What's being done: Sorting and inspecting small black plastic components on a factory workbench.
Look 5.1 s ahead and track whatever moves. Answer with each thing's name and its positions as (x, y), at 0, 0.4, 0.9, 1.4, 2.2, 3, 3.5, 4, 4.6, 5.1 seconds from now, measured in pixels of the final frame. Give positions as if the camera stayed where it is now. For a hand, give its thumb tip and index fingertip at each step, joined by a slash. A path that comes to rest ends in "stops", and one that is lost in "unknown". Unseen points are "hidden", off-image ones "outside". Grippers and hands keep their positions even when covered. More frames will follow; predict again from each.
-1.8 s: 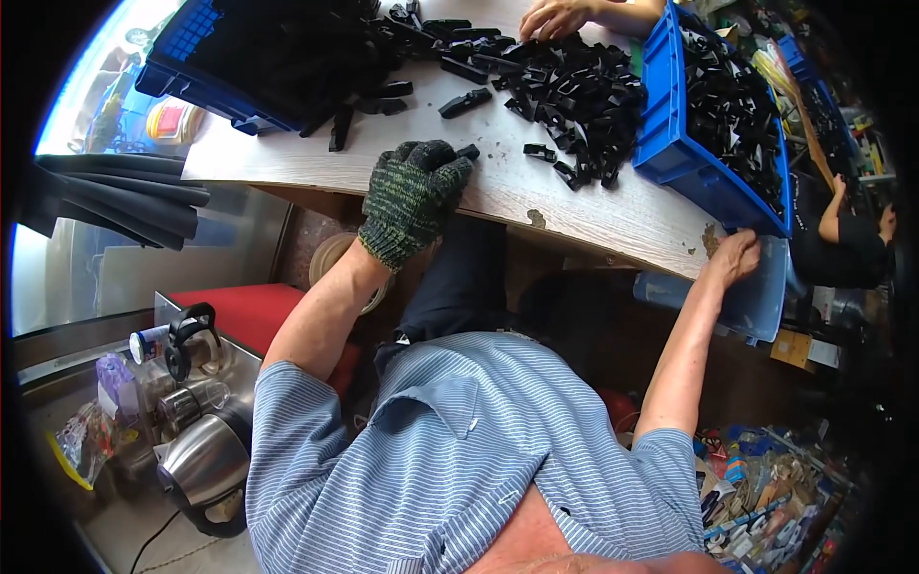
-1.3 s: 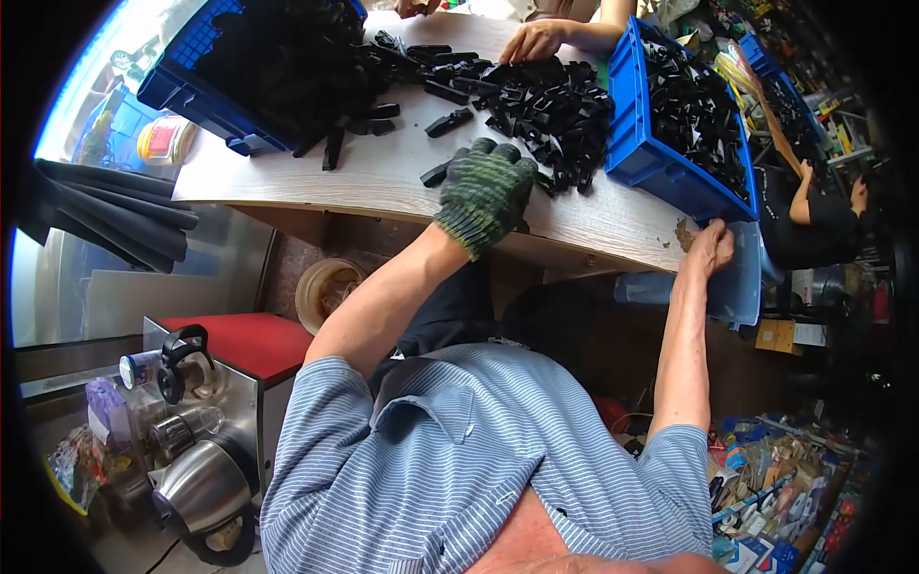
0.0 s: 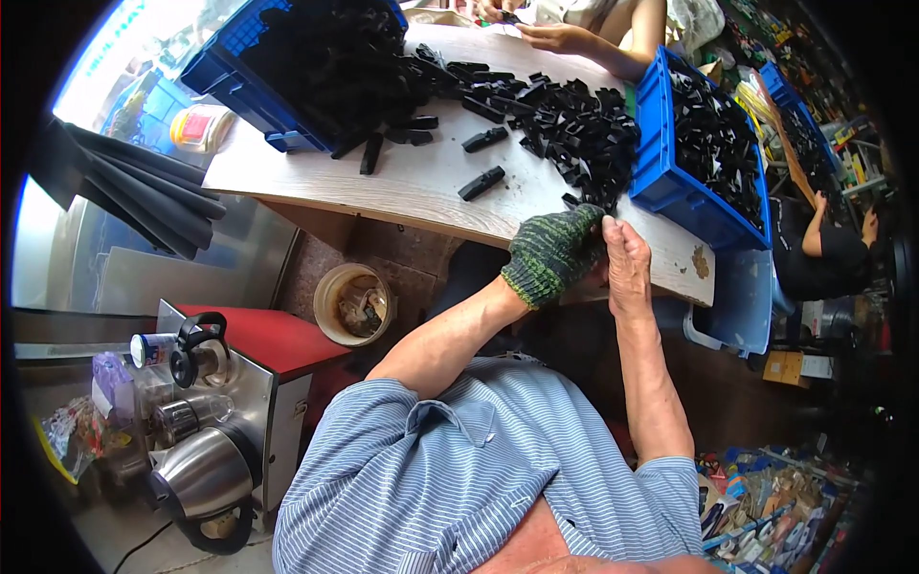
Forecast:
long black plastic housing: (481, 182) (500, 176) (524, 188) (607, 239) (603, 244) (692, 262) (728, 270) hidden hidden hidden
long black plastic housing: (484, 139) (484, 139) (484, 139) (484, 139) (484, 139) (484, 139) (484, 139) (484, 139) (484, 139) (534, 178)
small black plastic clip: hidden (612, 234) (618, 229) (612, 230) (607, 237) (698, 263) (737, 277) hidden hidden hidden
left hand: (603, 246)/(600, 227) (498, 190)/(493, 174) (512, 203)/(509, 190) (592, 243)/(596, 231) (569, 249)/(584, 209) (596, 254)/(600, 221) (571, 218)/(579, 206) (568, 212)/(580, 199) (600, 223)/(607, 201) (520, 154)/(504, 132)
right hand: (609, 223)/(596, 236) (628, 220)/(612, 245) (631, 222)/(609, 232) (629, 225)/(607, 229) (622, 232)/(603, 241) (618, 235)/(611, 256) (751, 275)/(734, 275) (633, 222)/(624, 226) (609, 214)/(599, 237) (623, 215)/(606, 234)

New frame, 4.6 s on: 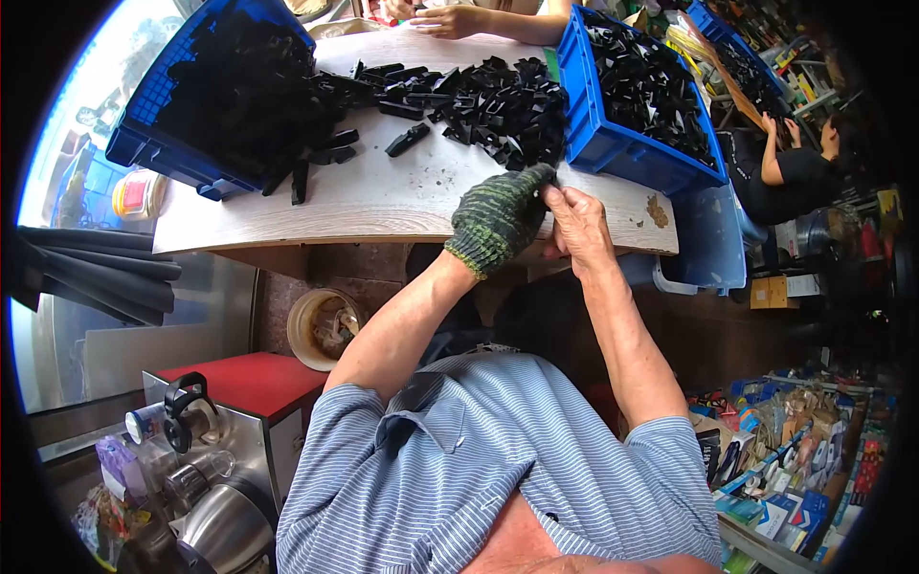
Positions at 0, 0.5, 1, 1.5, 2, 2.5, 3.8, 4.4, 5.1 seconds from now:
long black plastic housing: (406, 139) (462, 167) (523, 201) (596, 197) (650, 197) hidden hidden hidden hidden
long black plastic housing: (299, 182) (299, 182) (299, 182) (299, 182) (299, 182) (356, 174) (420, 179) (476, 183) (531, 204)
left hand: (537, 195)/(540, 171) (440, 146)/(419, 128) (506, 203)/(515, 193) (537, 221)/(536, 193) (390, 195)/(375, 173) (352, 189)/(349, 171) (505, 204)/(506, 180) (458, 197)/(456, 186) (528, 231)/(521, 189)
right hand: (544, 184)/(541, 210) (559, 182)/(545, 205) (567, 180)/(551, 201) (560, 200)/(555, 221) (665, 192)/(651, 204) (602, 180)/(601, 181) (512, 184)/(511, 203) (549, 172)/(538, 195) (551, 181)/(543, 200)

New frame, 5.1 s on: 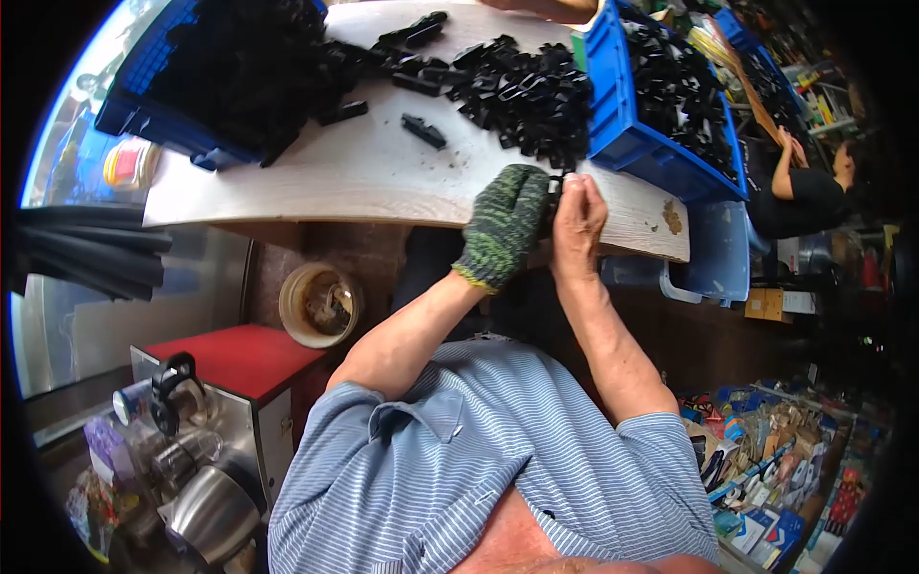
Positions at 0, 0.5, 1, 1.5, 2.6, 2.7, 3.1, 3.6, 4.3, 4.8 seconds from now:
long black plastic housing: (551, 197) (579, 192) (603, 188) hidden hidden hidden hidden hidden hidden hidden
long black plastic housing: (422, 131) (422, 131) (436, 136) (444, 140) (432, 144) (432, 144) (432, 144) (541, 200) (592, 197) (620, 196)
small black plastic clip: (557, 182) (588, 186) (615, 191) hidden hidden hidden hidden hidden hidden hidden
small black plastic clip: hidden hidden hidden hidden (567, 173) (564, 174) (555, 189) (573, 183) (609, 193) (632, 199)
left hand: (545, 224)/(543, 180) (553, 199)/(554, 178) (472, 142)/(462, 120) (440, 146)/(434, 132) (559, 165)/(557, 163) (559, 163)/(557, 164) (544, 173)/(530, 150) (523, 200)/(522, 190) (560, 201)/(564, 174) (505, 148)/(507, 135)
right hand: (574, 175)/(564, 194) (577, 174)/(570, 196) (630, 180)/(616, 205) (660, 184)/(654, 196) (576, 169)/(562, 190) (577, 169)/(564, 188) (565, 176)/(559, 201) (590, 175)/(573, 196) (578, 184)/(573, 205) (646, 186)/(626, 210)

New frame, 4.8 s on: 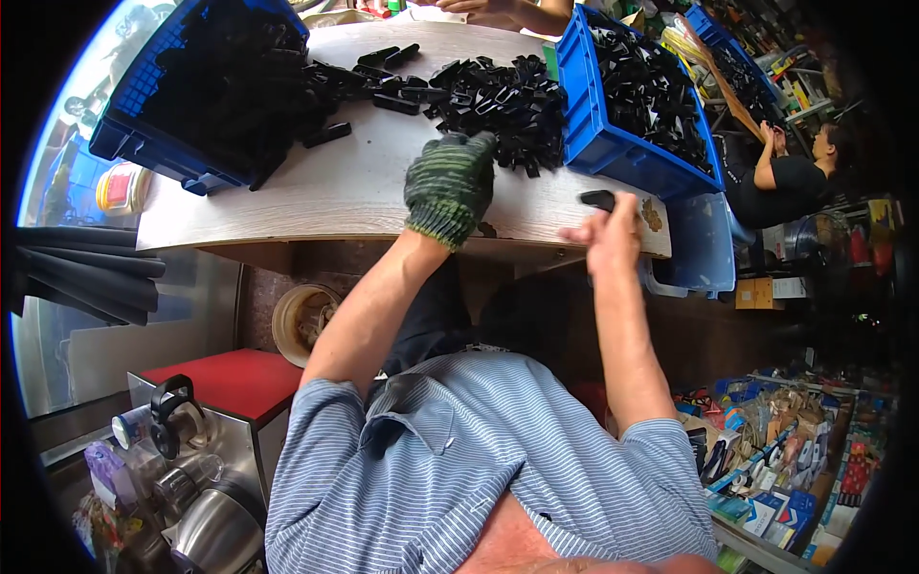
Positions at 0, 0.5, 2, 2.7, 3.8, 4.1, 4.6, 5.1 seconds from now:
long black plastic housing: (326, 133) (326, 133) (326, 133) (351, 156) (426, 196) (466, 184) (513, 192) (542, 192)
small black plastic clip: hidden hidden (511, 176) (523, 176) (516, 177) (522, 177) (524, 182) (555, 189)
left hand: (482, 161)/(483, 149) (486, 178)/(481, 170) (408, 140)/(379, 117) (349, 165)/(336, 160) (414, 186)/(410, 177) (450, 196)/(445, 186) (497, 192)/(499, 181) (495, 183)/(492, 168)
right hand: (622, 187)/(604, 213) (667, 191)/(653, 197) (521, 160)/(515, 185) (537, 159)/(518, 178) (531, 164)/(510, 173) (536, 165)/(516, 172) (534, 177)/(520, 187) (575, 176)/(558, 196)

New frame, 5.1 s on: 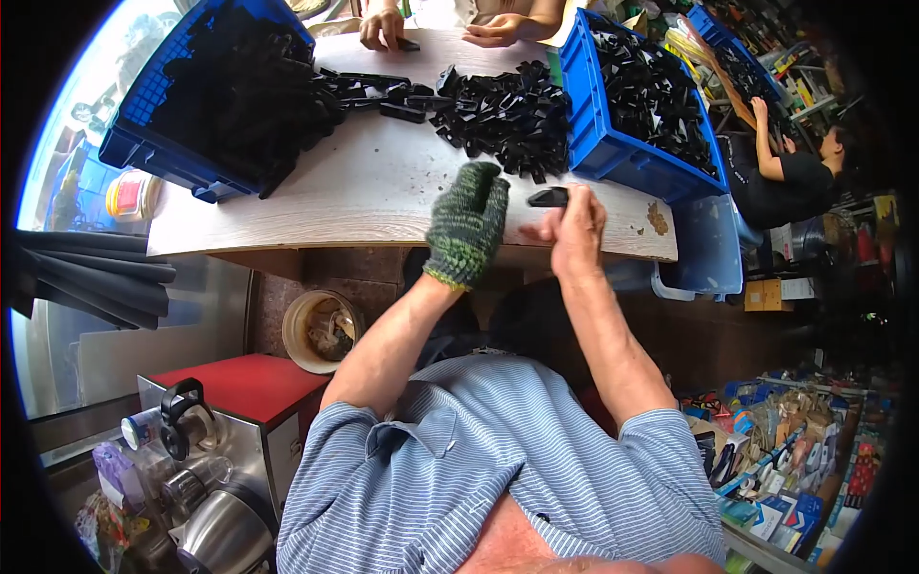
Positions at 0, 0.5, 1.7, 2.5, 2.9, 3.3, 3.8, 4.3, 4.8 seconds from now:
long black plastic housing: (547, 198) (687, 218) hidden hidden hidden hidden hidden hidden hidden
long black plastic housing: hidden hidden (397, 113) (413, 119) (421, 131) (543, 204) (615, 199) (666, 199) hidden
left hand: (501, 190)/(498, 175) (513, 162)/(507, 154) (522, 191)/(517, 163) (406, 132)/(402, 114) (419, 145)/(414, 142) (520, 204)/(523, 194) (553, 212)/(550, 195) (480, 176)/(480, 166) (513, 173)/(510, 168)
right hand: (580, 182)/(564, 202) (709, 212)/(692, 220) (557, 175)/(543, 197) (564, 182)/(554, 196) (568, 177)/(555, 199) (572, 180)/(553, 196) (570, 189)/(562, 208) (680, 190)/(664, 210) (602, 182)/(588, 180)

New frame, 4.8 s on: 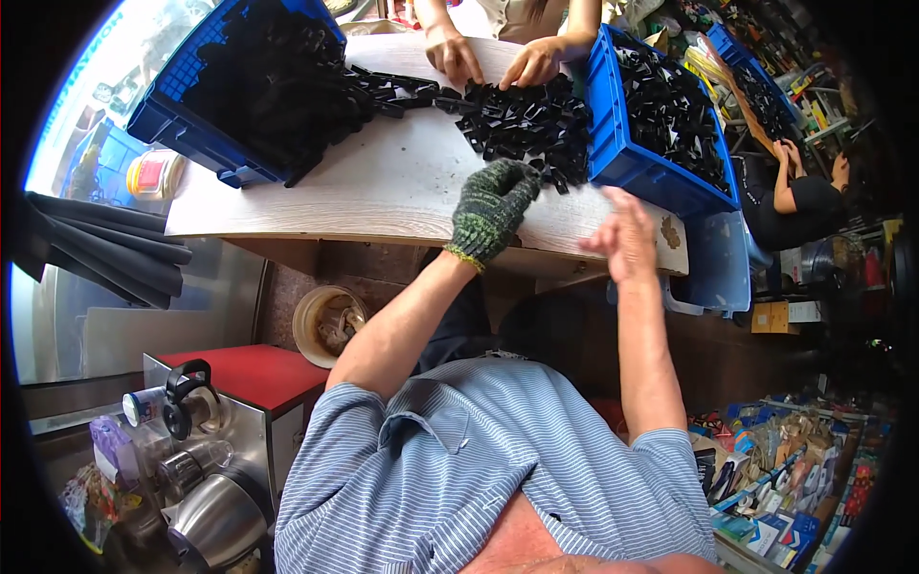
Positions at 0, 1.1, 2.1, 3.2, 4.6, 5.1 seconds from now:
long black plastic housing: hidden hidden (470, 170) (575, 215) hidden hidden
left hand: (536, 180)/(533, 175) (430, 148)/(444, 129) (458, 175)/(453, 165) (537, 193)/(534, 181) (531, 200)/(521, 164) (371, 163)/(360, 136)
right hand: (620, 193)/(606, 192) (585, 191)/(567, 212) (592, 191)/(573, 212) (603, 203)/(592, 226) (589, 190)/(572, 209) (594, 188)/(579, 212)

